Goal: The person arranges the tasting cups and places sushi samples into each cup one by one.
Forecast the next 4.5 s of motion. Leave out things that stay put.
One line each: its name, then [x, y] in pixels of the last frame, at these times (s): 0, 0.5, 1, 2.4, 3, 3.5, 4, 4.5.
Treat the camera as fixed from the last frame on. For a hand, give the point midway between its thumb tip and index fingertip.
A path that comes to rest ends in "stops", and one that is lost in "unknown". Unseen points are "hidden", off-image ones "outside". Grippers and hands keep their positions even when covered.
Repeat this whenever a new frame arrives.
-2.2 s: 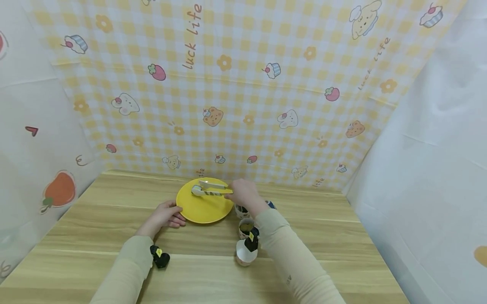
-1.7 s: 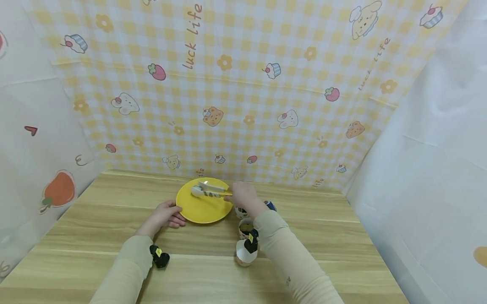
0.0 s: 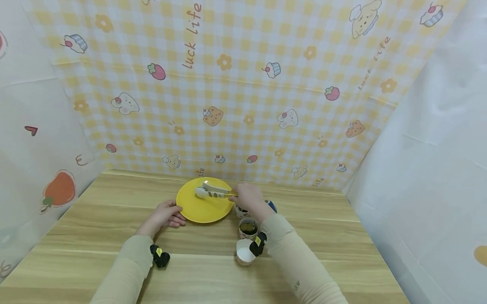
white-tipped serving tongs: [220, 193] [221, 191] [221, 191] [224, 192] [229, 196] [233, 200] [239, 204] [246, 207]
seaweed-wrapped sushi piece: [200, 191] [200, 189] [200, 187] [198, 186] [200, 189] [203, 193] [206, 195] [211, 199]
right hand: [227, 200] [227, 196] [230, 195] [234, 199] [241, 206] [245, 210] [251, 214] [259, 218]

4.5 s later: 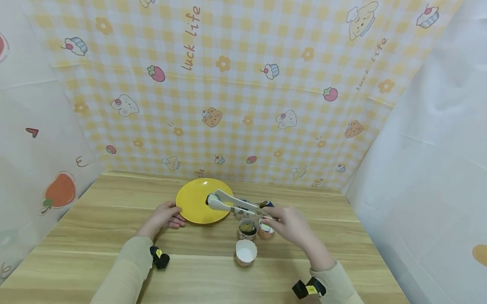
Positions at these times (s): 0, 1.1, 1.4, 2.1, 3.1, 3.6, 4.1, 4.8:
white-tipped serving tongs: [245, 208] [264, 219] [268, 223] [280, 234] [284, 246] stops
seaweed-wrapped sushi piece: [211, 199] [228, 210] [232, 213] [243, 227] [247, 243] [247, 246] [246, 249] [246, 255]
right hand: [258, 218] [279, 228] [283, 231] [295, 241] [301, 251] [299, 254] stops

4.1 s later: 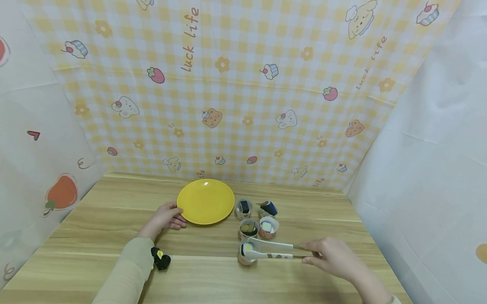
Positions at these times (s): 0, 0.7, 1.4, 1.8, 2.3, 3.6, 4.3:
white-tipped serving tongs: [282, 251] [283, 248] [287, 237] [292, 229] [298, 222] [312, 213] [315, 211]
right hand: [298, 256] [298, 255] [302, 248] [307, 244] [312, 239] [322, 230] [325, 228]

